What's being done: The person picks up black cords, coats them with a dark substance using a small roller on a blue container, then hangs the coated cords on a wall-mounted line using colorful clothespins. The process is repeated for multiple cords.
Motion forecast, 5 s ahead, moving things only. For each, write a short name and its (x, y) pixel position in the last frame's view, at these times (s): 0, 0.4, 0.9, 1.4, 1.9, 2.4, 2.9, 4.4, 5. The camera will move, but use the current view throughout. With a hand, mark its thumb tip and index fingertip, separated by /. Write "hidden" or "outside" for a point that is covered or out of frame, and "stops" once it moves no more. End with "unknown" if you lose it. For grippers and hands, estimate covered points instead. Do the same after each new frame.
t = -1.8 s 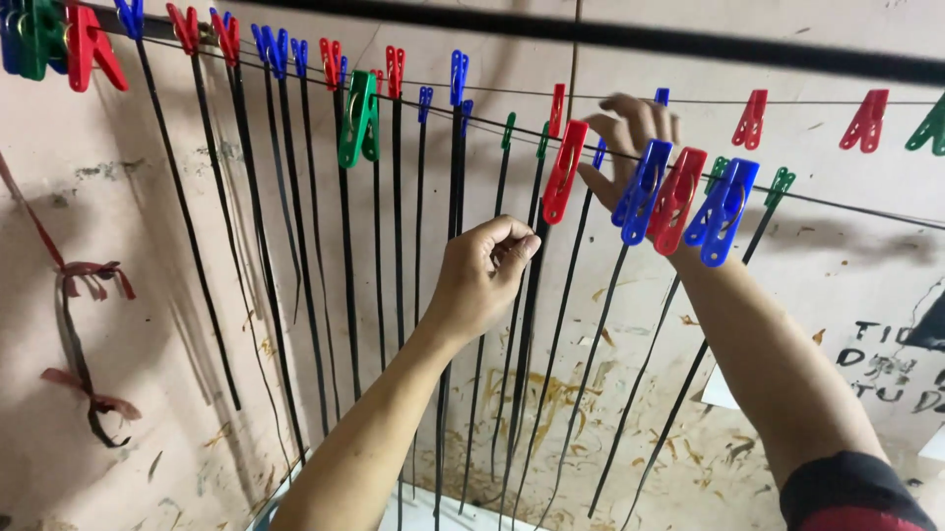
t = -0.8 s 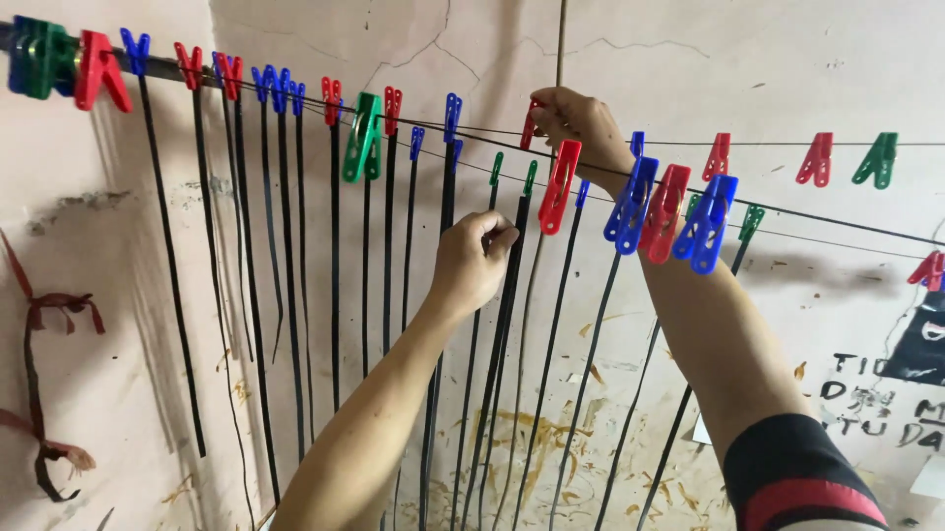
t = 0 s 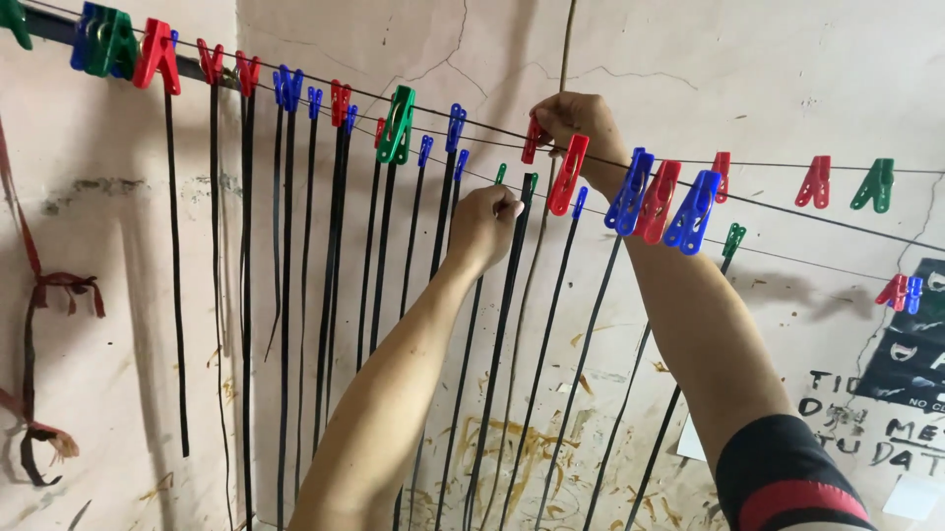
black cord: (496, 351) (495, 347) (497, 346) (501, 344) (493, 344) (487, 344) (491, 381) (491, 381) hidden
left hand: (520, 202)/(516, 217) (514, 194)/(511, 210) (512, 191)/(515, 204) (500, 209)/(513, 224) (505, 243)/(507, 224) (512, 281)/(504, 263) (600, 500)/(608, 468) outside outside
right hand: (538, 115)/(533, 120) (535, 116)/(530, 120) (537, 118)/(532, 122) (541, 118)/(534, 131) (531, 122)/(526, 133) (532, 130)/(524, 136) (555, 218)/(540, 212) outside outside

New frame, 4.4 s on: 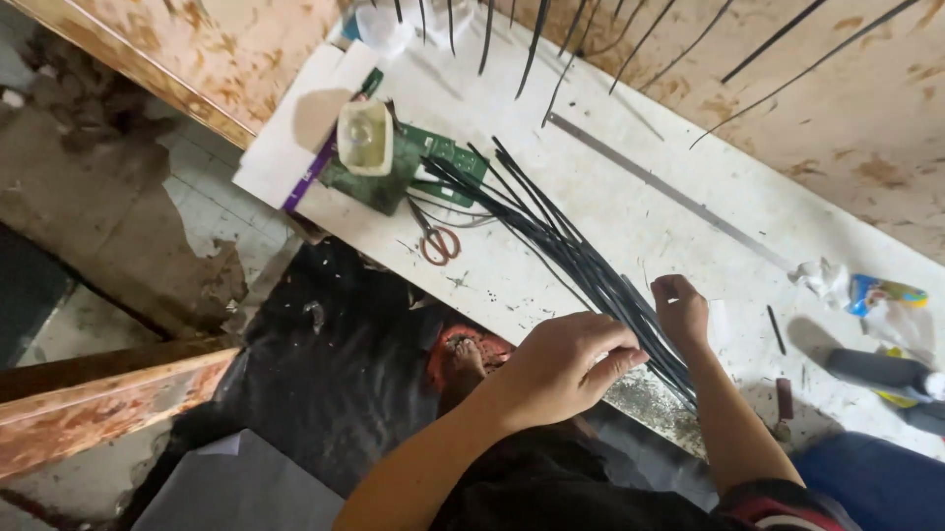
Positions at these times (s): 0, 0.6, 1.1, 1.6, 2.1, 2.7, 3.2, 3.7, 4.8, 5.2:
black cord: hidden hidden hidden (739, 433) (786, 466) (837, 468) (853, 479) (848, 472) (848, 488) (882, 495)
left hand: (639, 358)/(636, 354) (680, 428)/(682, 424) (718, 475)/(718, 470) outside outside/(804, 528) (840, 477)/(842, 474) (854, 483)/(864, 479) (848, 473)/(861, 473) (850, 488)/(862, 492) (886, 504)/(907, 498)
right hand: (655, 286)/(659, 284) (626, 344)/(629, 332) (635, 353)/(638, 346) (742, 438)/(739, 427) (799, 473)/(796, 464) (837, 473)/(837, 462) (855, 482)/(857, 473) (850, 487)/(857, 480) (853, 497)/(863, 498) outside/(910, 530)

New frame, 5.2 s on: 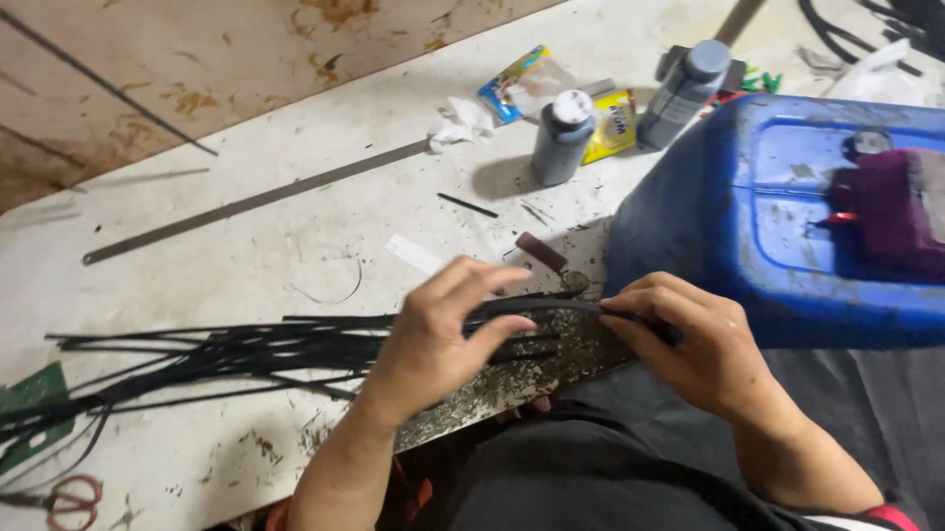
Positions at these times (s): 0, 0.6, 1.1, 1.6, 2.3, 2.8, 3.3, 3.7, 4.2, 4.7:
black cord: (539, 304) (900, 235) outside outside outside outside outside outside outside outside
left hand: (532, 317)/(535, 284) (875, 231)/(867, 235) (911, 183)/(903, 194) outside outside outside (934, 180)/(939, 173) outside outside outside
right hand: (606, 320)/(603, 310) outside outside outside outside outside outside outside outside outside

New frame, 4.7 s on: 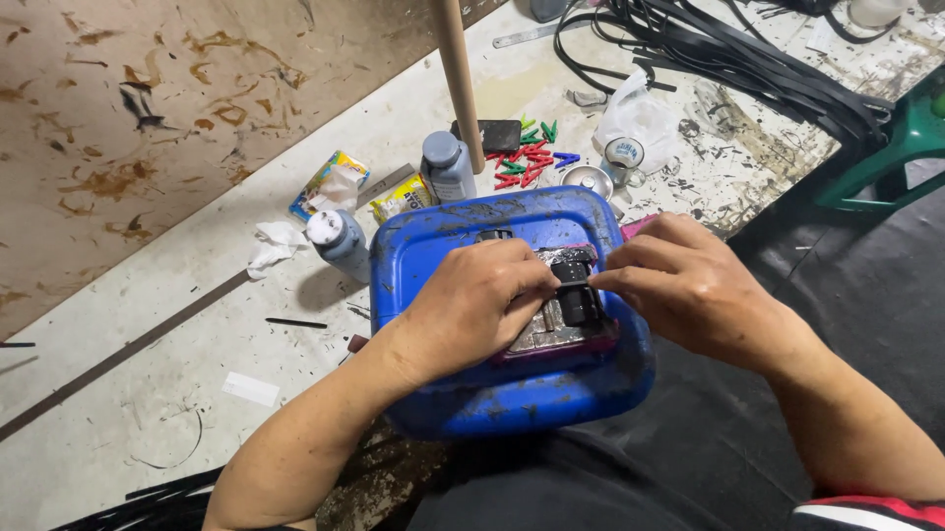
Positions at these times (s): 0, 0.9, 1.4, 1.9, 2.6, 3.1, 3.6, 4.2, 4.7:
black cord: (571, 286) (567, 288) (563, 287) (564, 286) (583, 286) (586, 285) (591, 285) (584, 292) (587, 294)
right hand: (610, 288)/(590, 281) (600, 280)/(586, 284) (601, 280)/(580, 284) (601, 281)/(583, 283) (632, 287)/(626, 280) (625, 283)/(623, 281) (630, 287)/(632, 287) (610, 285)/(616, 290) (612, 289)/(622, 289)

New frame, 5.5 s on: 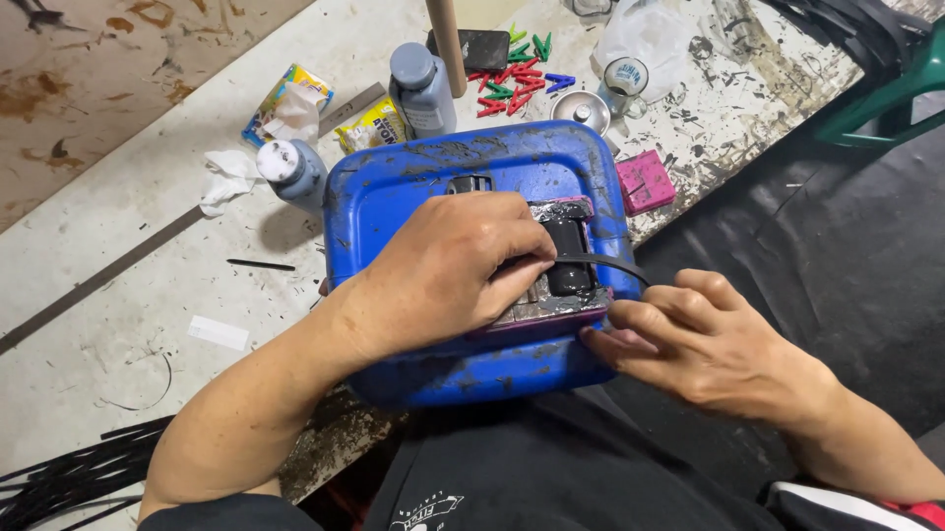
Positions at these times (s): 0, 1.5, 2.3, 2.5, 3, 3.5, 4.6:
black cord: (591, 260) (563, 252) (571, 248) (571, 251) (582, 246) (583, 246) (576, 251)
right hand: (627, 349)/(592, 336) (588, 249)/(584, 249) (606, 242)/(613, 248) (603, 251)/(609, 249) (626, 245)/(632, 243) (623, 249)/(633, 246) (610, 251)/(614, 246)

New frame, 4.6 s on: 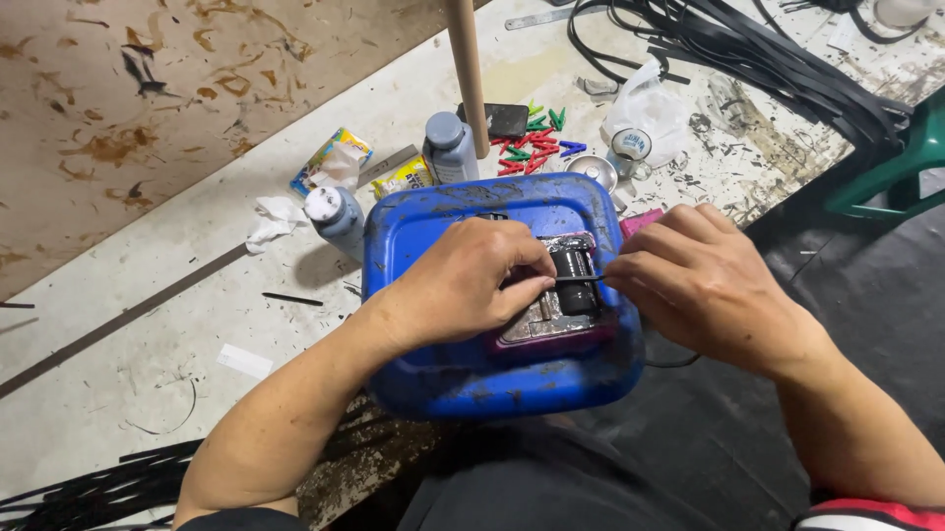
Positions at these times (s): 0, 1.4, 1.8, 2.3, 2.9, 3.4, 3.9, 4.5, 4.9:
right hand: (612, 278)/(615, 275) (634, 276)/(639, 271) (610, 272)/(620, 275) (621, 268)/(624, 276) (624, 272)/(629, 278) (612, 278)/(617, 278) (600, 279)/(600, 279) (599, 269)/(593, 279) (591, 269)/(589, 282)

